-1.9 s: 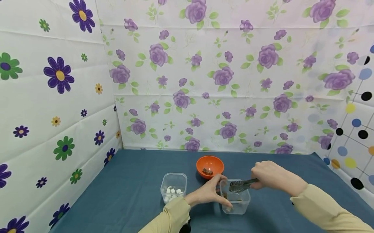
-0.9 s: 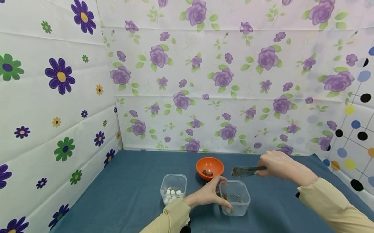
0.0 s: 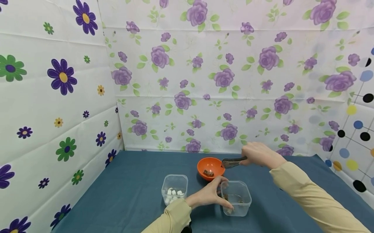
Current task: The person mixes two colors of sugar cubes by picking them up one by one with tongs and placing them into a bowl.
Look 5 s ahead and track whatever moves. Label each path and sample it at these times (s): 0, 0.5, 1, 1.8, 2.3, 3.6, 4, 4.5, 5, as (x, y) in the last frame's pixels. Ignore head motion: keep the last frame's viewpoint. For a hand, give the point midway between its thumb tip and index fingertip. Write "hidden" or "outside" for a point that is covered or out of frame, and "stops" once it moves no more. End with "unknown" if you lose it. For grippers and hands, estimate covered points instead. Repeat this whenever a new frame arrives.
dark tongs: (238, 161) (236, 162) (237, 162) (253, 163) (260, 167) (243, 187) stops
brown sugar cube: (223, 166) (222, 167) (213, 174) (213, 174) (213, 174) hidden hidden hidden hidden
right hand: (241, 162) (238, 164) (239, 164) (254, 168) (260, 172) (246, 188) stops

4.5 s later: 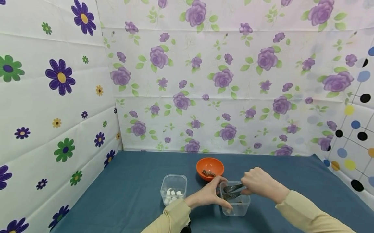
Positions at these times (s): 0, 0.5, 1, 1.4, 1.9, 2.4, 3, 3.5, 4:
dark tongs: (239, 190) (240, 189) (246, 186) (249, 185) (253, 177) (252, 168) (239, 162) (236, 163) (239, 162)
brown sugar cube: hidden (226, 196) (229, 191) (231, 190) (234, 180) (233, 172) (223, 167) (221, 168) (213, 173)
right hand: (243, 189) (243, 188) (249, 187) (253, 186) (258, 179) (254, 171) (241, 164) (238, 165) (241, 164)

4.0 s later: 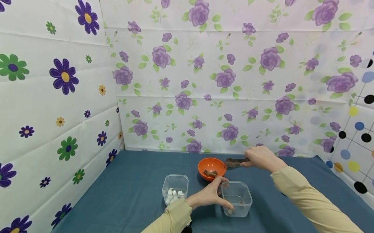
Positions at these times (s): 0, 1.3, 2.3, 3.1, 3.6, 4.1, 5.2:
dark tongs: (241, 162) (254, 176) (247, 189) (246, 193) (246, 191) (249, 188) (257, 171)
brown sugar cube: (242, 202) (242, 202) hidden (239, 201) (237, 201) (235, 198) (238, 178)
right hand: (243, 164) (258, 178) (250, 187) (248, 189) (248, 189) (253, 188) (260, 173)

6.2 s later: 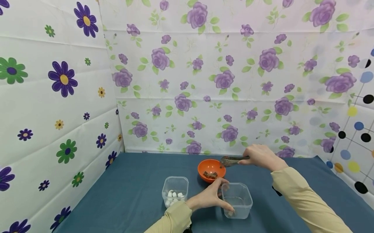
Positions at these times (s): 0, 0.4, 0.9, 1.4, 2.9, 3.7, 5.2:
dark tongs: (238, 160) (237, 161) (242, 161) (255, 168) (241, 190) (242, 191) (251, 186)
brown sugar cube: (221, 166) (217, 175) (217, 175) hidden hidden hidden hidden
right hand: (241, 164) (240, 164) (245, 164) (255, 172) (244, 190) (246, 191) (253, 188)

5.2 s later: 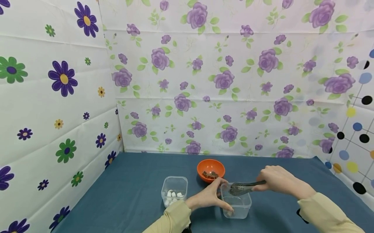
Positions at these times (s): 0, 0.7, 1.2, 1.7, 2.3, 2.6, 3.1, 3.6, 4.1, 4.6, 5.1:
dark tongs: (250, 186) (259, 174) (251, 168) (239, 164) (232, 165) (232, 165) (239, 164) (250, 166) (257, 172) (253, 184) (248, 192)
brown sugar cube: (231, 192) (239, 177) (233, 172) (223, 168) (218, 170) (218, 172) hidden hidden hidden hidden hidden
right hand: (252, 188) (260, 178) (255, 171) (243, 165) (233, 166) (234, 167) (242, 165) (253, 168) (260, 174) (259, 185) (250, 193)

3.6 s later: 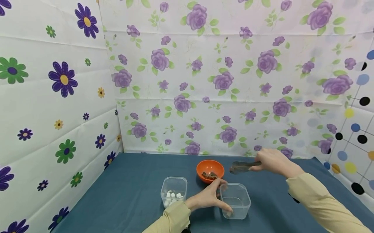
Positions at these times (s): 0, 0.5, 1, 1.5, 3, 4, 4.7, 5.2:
dark tongs: (249, 166) (256, 173) (252, 185) (247, 192) (245, 197) (252, 188) (254, 172) (243, 164)
brown sugar cube: hidden hidden hidden hidden (232, 204) (234, 196) (236, 177) (226, 169)
right hand: (253, 168) (259, 174) (258, 185) (249, 193) (249, 197) (257, 189) (258, 173) (247, 166)

